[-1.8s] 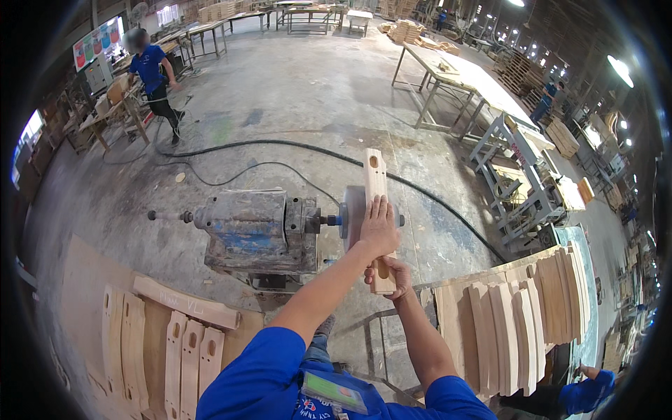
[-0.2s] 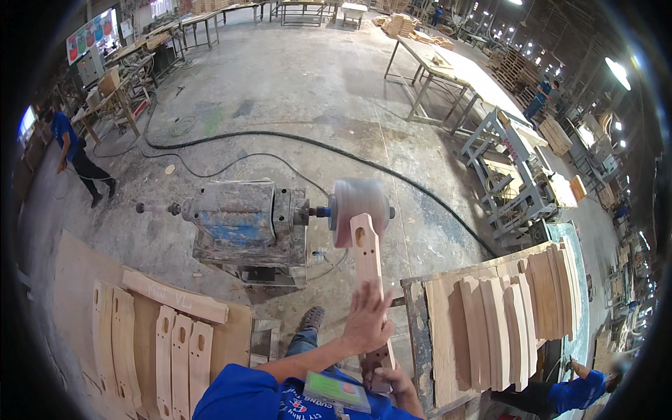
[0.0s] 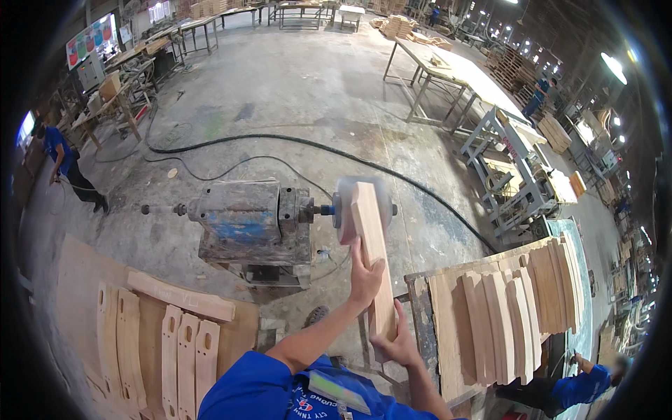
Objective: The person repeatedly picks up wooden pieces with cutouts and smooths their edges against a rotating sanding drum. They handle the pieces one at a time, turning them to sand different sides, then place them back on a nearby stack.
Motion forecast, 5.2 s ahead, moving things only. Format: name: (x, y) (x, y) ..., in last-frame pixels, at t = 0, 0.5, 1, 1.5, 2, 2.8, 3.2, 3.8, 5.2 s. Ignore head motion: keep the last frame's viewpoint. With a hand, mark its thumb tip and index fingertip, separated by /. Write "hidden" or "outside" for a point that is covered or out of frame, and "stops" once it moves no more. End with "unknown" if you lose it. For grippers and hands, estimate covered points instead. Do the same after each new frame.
curved wooden slat with cutouts: (375, 268) (371, 210) (373, 223) (385, 284) (379, 272) (333, 278) (209, 296) (175, 333) (125, 344)
left hand: (381, 259)/(357, 237) (388, 228)/(379, 199) (385, 241)/(375, 214) (396, 272)/(397, 250) (391, 260)/(394, 240) (349, 295)/(317, 273) (218, 348)/(183, 332) (181, 380)/(132, 361) (130, 345)/(113, 331)
right hand: (369, 339)/(394, 304) (367, 261)/(368, 251) (385, 301)/(396, 265) (383, 356)/(388, 330) (387, 346)/(372, 325) (363, 365)/(344, 354) (301, 390)/(289, 355) (241, 381)/(236, 369) (291, 377)/(291, 361)

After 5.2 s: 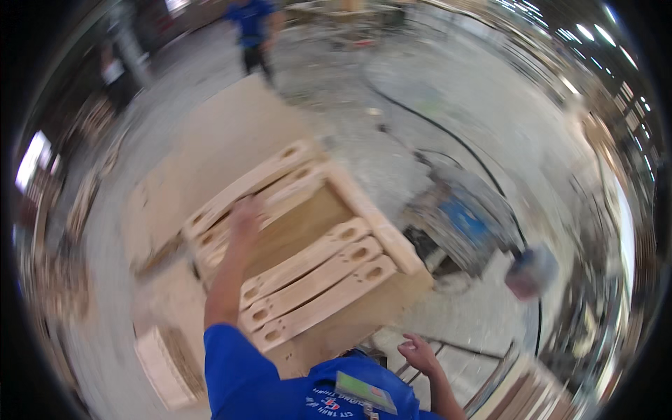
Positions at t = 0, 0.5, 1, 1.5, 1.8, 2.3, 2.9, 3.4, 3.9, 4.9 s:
curved wooden slat with cutouts: (506, 415) (506, 415) (506, 407) (507, 342) (516, 297) (498, 319) (505, 325) (502, 327) (498, 326) (509, 310)
left hand: (265, 216)/(259, 191) (384, 262)/(389, 247) (485, 393)/(490, 382) (528, 356)/(524, 352) (536, 313)/(546, 289) (510, 341)/(521, 323) (521, 341)/(530, 329) (504, 346)/(517, 327) (515, 350)/(531, 330) (518, 326)/(532, 297)
right hand: (396, 348)/(401, 335) (497, 418)/(505, 419) outside (465, 394)/(493, 392) (493, 344)/(511, 342) (471, 358)/(488, 356) (501, 370)/(485, 354) (472, 368)/(491, 369) (493, 378)/(480, 355) (481, 353)/(493, 339)

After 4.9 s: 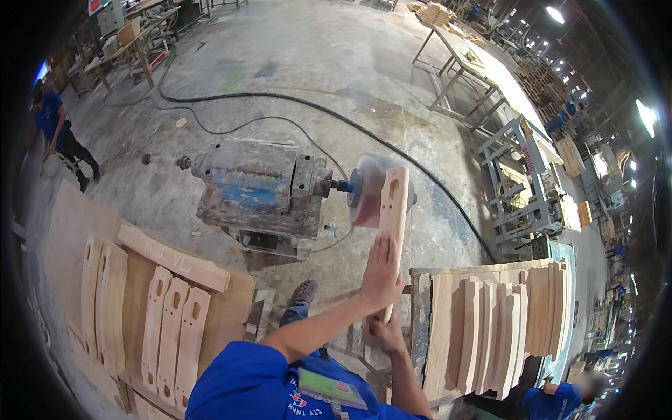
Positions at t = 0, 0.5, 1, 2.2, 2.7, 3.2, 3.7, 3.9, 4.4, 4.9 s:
curved wooden slat with cutouts: (388, 247) (394, 228) (388, 261) (439, 299) (403, 215) (386, 261) (397, 233) (401, 254) (388, 278) (413, 233)
left hand: (399, 271)/(392, 234) (399, 235)/(389, 203) (404, 243)/(405, 213) (424, 304)/(413, 292) (409, 220)/(396, 189) (398, 268)/(399, 238) (397, 257)/(392, 227) (407, 273)/(411, 243) (397, 300)/(396, 266) (421, 213)/(412, 195)
right hand: (371, 318)/(381, 294) (384, 300)/(398, 269) (376, 336)/(382, 309) (480, 335)/(479, 315) (395, 281)/(375, 270) (381, 329)/(357, 315) (381, 302)/(404, 274) (375, 322)/(384, 298) (380, 357)/(365, 335) (398, 288)/(384, 274)

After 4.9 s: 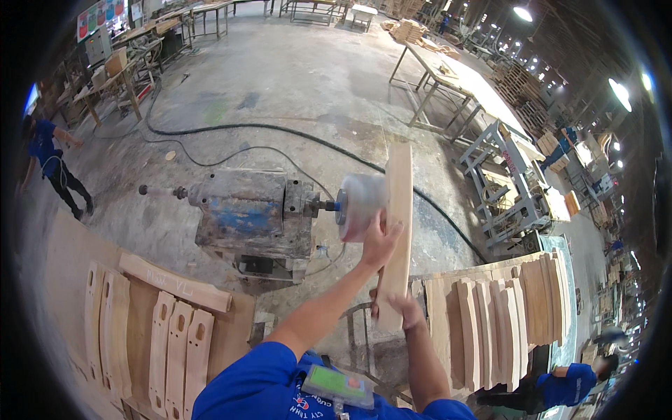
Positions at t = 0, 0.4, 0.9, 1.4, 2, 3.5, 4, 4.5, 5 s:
curved wooden slat with cutouts: (396, 239) (380, 233) (372, 209) (381, 258) (378, 269) (102, 324) stops
curved wooden slat with cutouts: (469, 334) (469, 334) (469, 334) (469, 334) (469, 334) (469, 334) (469, 334) (478, 328) (419, 301)
left hand: (404, 223)/(394, 208) (392, 249)/(382, 218) (385, 231)/(374, 204) (392, 251)/(390, 229) (397, 250)/(398, 226) (102, 332)/(85, 313) (289, 341)/(288, 328) (408, 364)/(407, 353) (433, 311)/(430, 307)
right hand: (390, 294)/(375, 283) (370, 286)/(368, 282) (383, 272)/(396, 241) (376, 334)/(390, 307) (377, 334)/(381, 320) (320, 358)/(321, 340) (455, 357)/(466, 350) (468, 364)/(476, 358) (390, 370)/(423, 348)

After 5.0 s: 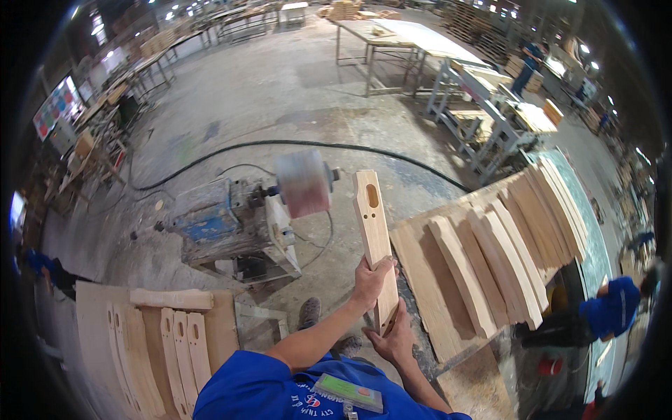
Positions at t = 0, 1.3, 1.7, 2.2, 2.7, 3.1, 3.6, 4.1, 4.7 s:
curved wooden slat with cutouts: (378, 252) (331, 227) (320, 186) (344, 238) (322, 176) (341, 225) (347, 239) (336, 228) (337, 226)
left hand: (390, 258)/(387, 255) (350, 231)/(349, 211) (329, 202)/(319, 180) (324, 222)/(331, 220) (327, 186)/(309, 165) (335, 223)/(322, 200) (347, 236)/(336, 211) (337, 216)/(326, 192) (333, 213)/(326, 190)
right hand: (367, 331)/(400, 301) (351, 259)/(322, 264) (324, 236)/(340, 215) (333, 307)/(349, 287) (322, 222)/(327, 216) (342, 296)/(354, 277) (348, 315)/(350, 304) (343, 300)/(343, 293) (341, 298)/(349, 278)

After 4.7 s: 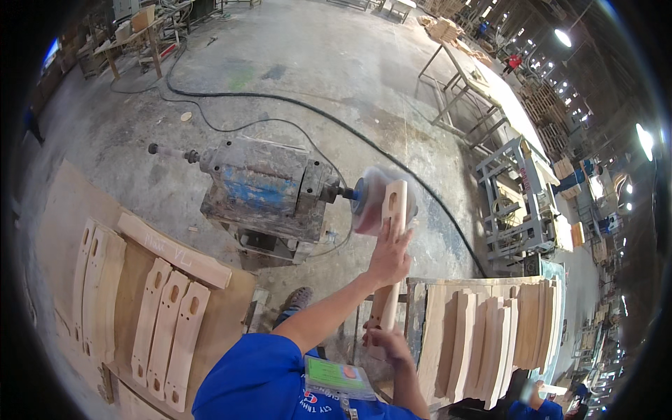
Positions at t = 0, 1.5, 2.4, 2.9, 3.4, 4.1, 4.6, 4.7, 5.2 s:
curved wooden slat with cutouts: (388, 260) (386, 243) (400, 233) (390, 266) (406, 209) (388, 220) (384, 261) (383, 272) (385, 265)
left hand: (404, 255)/(408, 231) (397, 250)/(398, 219) (419, 245)/(422, 218) (403, 290)/(397, 282) (414, 230)/(405, 197) (392, 237)/(388, 207) (396, 257)/(399, 227) (398, 252)/(404, 222) (398, 252)/(403, 221)
right hand: (367, 332)/(378, 314) (384, 291)/(363, 283) (409, 281)/(387, 269) (357, 344)/(392, 315) (387, 263)/(380, 259) (376, 293)/(396, 277) (358, 335)/(373, 318) (361, 335)/(370, 321) (357, 333)/(367, 319)

